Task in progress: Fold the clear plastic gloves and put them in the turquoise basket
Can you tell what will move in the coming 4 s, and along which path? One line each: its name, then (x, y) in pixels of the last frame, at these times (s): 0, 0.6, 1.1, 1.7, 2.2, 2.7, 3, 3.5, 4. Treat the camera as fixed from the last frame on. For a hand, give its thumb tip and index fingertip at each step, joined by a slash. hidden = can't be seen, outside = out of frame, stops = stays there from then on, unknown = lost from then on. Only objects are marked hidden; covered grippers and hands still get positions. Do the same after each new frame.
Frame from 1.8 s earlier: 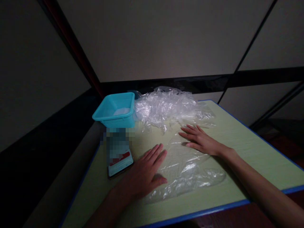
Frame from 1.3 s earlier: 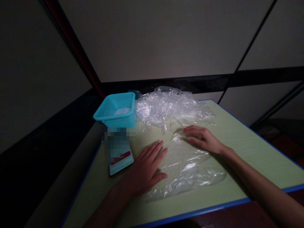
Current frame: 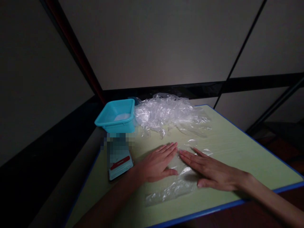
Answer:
clear plastic glove: (181, 173) (181, 173) (181, 174) (184, 187) (188, 189) (186, 189) (180, 190) stops
right hand: (196, 189)/(180, 156) (198, 190)/(183, 158) (208, 172)/(196, 152) (192, 158)/(183, 149) (175, 159)/(162, 153) (217, 184)/(199, 174) (215, 196)/(194, 178) (188, 152)/(178, 165) (198, 143)/(187, 157)

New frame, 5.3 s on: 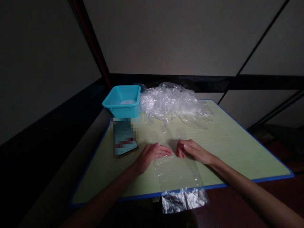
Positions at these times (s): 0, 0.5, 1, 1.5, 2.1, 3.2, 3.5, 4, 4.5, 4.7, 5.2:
clear plastic glove: (177, 168) (178, 168) (177, 169) (178, 155) (182, 161) (183, 173) (180, 167) (173, 151) stops
left hand: (161, 141)/(172, 152) (157, 137)/(170, 150) (162, 142)/(172, 153) (162, 165)/(178, 155) (170, 165)/(180, 158) (172, 174)/(182, 168) (171, 162)/(175, 167) (162, 148)/(170, 158) (161, 148)/(170, 155) (161, 148)/(170, 155) (161, 152)/(165, 152)
right hand: (185, 146)/(181, 157) (204, 178)/(187, 157) (200, 188)/(183, 177) (203, 164)/(189, 156) (193, 163)/(180, 151) (197, 180)/(179, 162) (191, 168)/(176, 149) (186, 151)/(176, 137) (188, 150)/(183, 131) (188, 151)/(184, 132) (191, 153)/(193, 137)

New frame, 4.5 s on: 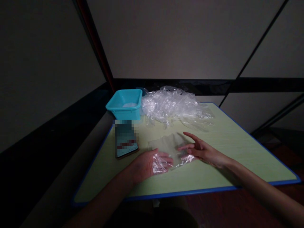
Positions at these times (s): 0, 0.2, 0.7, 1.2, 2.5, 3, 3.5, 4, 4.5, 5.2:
left hand: (161, 150)/(169, 157) (161, 150)/(169, 157) (160, 153)/(165, 154) (154, 163)/(146, 146) (187, 196)/(195, 166) (187, 201)/(199, 169) (187, 203)/(200, 175) stops
right hand: (188, 152)/(183, 134) (187, 153)/(184, 135) (190, 155)/(192, 139) (192, 159)/(194, 142) (186, 133)/(185, 128) (181, 130)/(179, 129) (179, 132)/(177, 132) (180, 143)/(176, 132) (179, 143)/(176, 132) (178, 137)/(175, 131)

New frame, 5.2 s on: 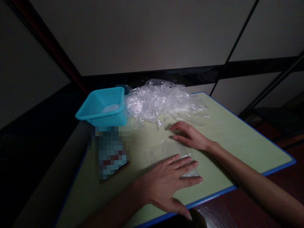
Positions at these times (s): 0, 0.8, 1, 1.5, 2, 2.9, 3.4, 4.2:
right hand: (174, 139)/(170, 132) (170, 146)/(167, 128) (170, 146)/(167, 128) (170, 145)/(168, 128) (174, 137)/(170, 123) (192, 161)/(181, 146) (206, 172)/(196, 165) (212, 194)/(200, 186)

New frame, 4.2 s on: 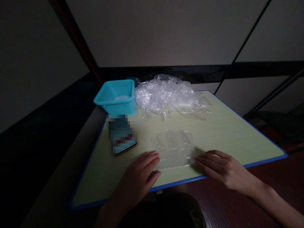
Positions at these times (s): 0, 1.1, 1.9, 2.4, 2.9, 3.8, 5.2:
clear plastic glove: (173, 149) (175, 149) (177, 160) (173, 154) (172, 149) stops
left hand: (157, 172)/(162, 160) (157, 165)/(164, 161) (153, 132)/(153, 140) (169, 127)/(168, 123) (159, 131)/(163, 124) (148, 154)/(152, 144) (160, 143)/(166, 143)
right hand: (206, 171)/(197, 166) (208, 163)/(197, 160) (201, 140)/(199, 142) (194, 151)/(198, 154) (195, 143)/(188, 136) (188, 158)/(173, 128) (186, 129)/(175, 132)

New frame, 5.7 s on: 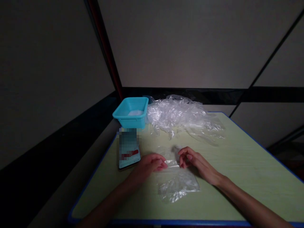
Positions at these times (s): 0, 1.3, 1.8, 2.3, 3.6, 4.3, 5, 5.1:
clear plastic glove: (175, 174) (174, 174) (173, 173) (174, 172) (172, 171) (173, 171) (171, 166) (172, 167)
left hand: (164, 160)/(166, 162) (153, 162)/(156, 162) (155, 164)/(158, 165) (154, 163)/(158, 164) (151, 163)/(154, 164) (151, 164)/(154, 167) (150, 164)/(152, 162) (150, 164)/(152, 162)
right hand: (187, 155)/(179, 157) (201, 170)/(198, 170) (212, 196)/(211, 200) (212, 198)/(207, 198) (195, 171)/(188, 168) (195, 170)/(188, 168) (193, 168)/(188, 166) (192, 165)/(189, 165)

